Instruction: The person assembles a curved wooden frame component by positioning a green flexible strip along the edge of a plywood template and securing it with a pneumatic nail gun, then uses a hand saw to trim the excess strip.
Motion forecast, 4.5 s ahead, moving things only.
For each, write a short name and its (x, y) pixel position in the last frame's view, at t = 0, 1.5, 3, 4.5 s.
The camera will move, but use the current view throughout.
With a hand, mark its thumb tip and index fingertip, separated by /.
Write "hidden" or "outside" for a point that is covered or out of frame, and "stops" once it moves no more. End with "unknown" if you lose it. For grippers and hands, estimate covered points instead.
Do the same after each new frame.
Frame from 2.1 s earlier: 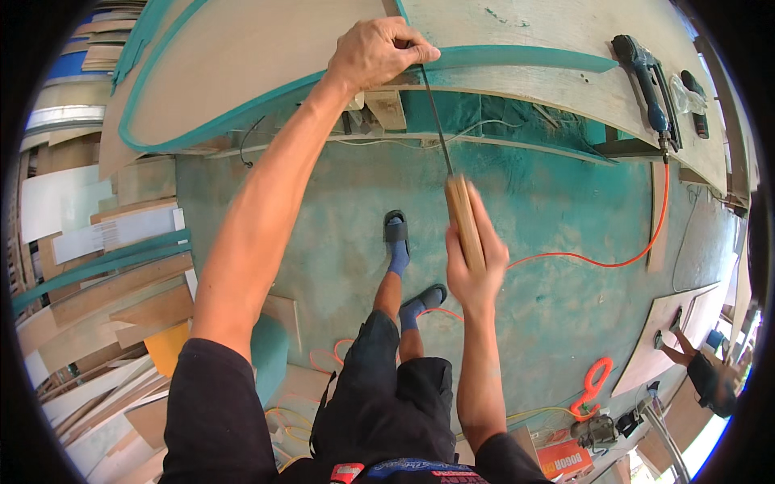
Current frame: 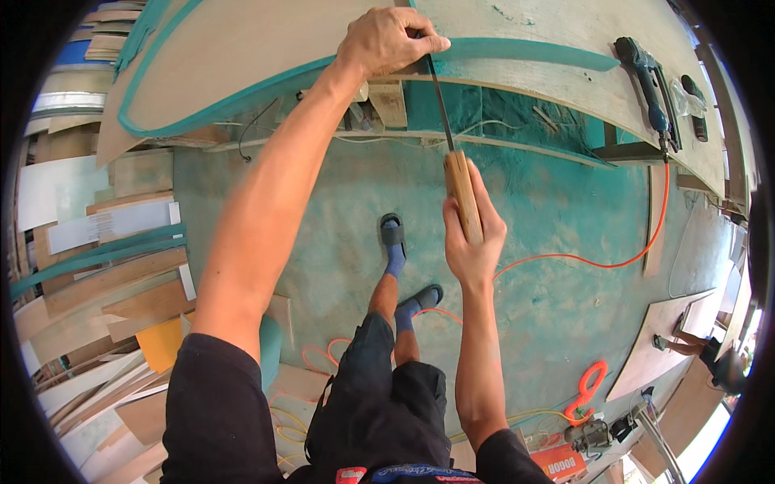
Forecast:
hand saw with wooden handle: (449, 145) (688, 142) outside hidden
curved plywood frame with green edging: (242, 54) (242, 54) (282, 69) outside
short green strip offcut: (527, 51) (502, 12) stops
left hand: (447, 40)/(429, 42) outside (373, 87)/(322, 75) unknown
right hand: (453, 201)/(470, 160) (692, 264)/(677, 226) (580, 25)/(573, 13) unknown

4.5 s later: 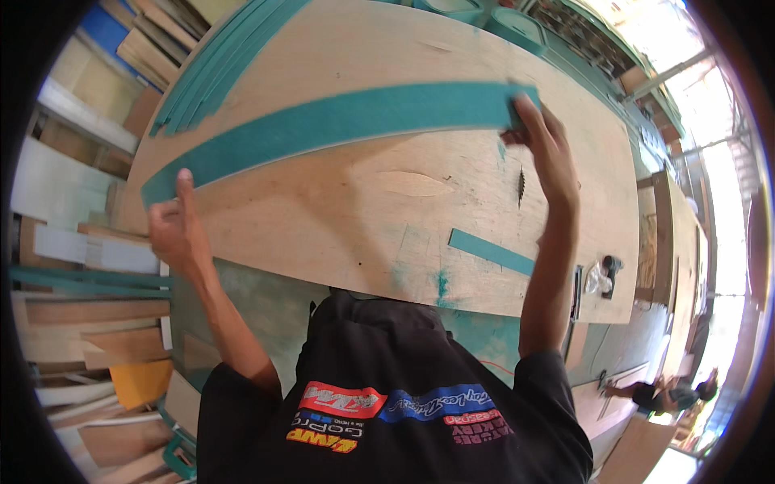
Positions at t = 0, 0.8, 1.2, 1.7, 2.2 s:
curved plywood frame with green edging: (339, 127) (312, 113) (340, 188) (351, 220) (370, 258)
left hand: (184, 175)/(184, 205) (128, 112)/(136, 122) (126, 152)/(124, 177) (173, 165)/(167, 169) (512, 244)/(464, 235)
right hand: (522, 100)/(503, 104) (526, 22)/(483, 6) (466, 254)/(474, 187) (472, 301)/(493, 234) (499, 281)/(524, 238)

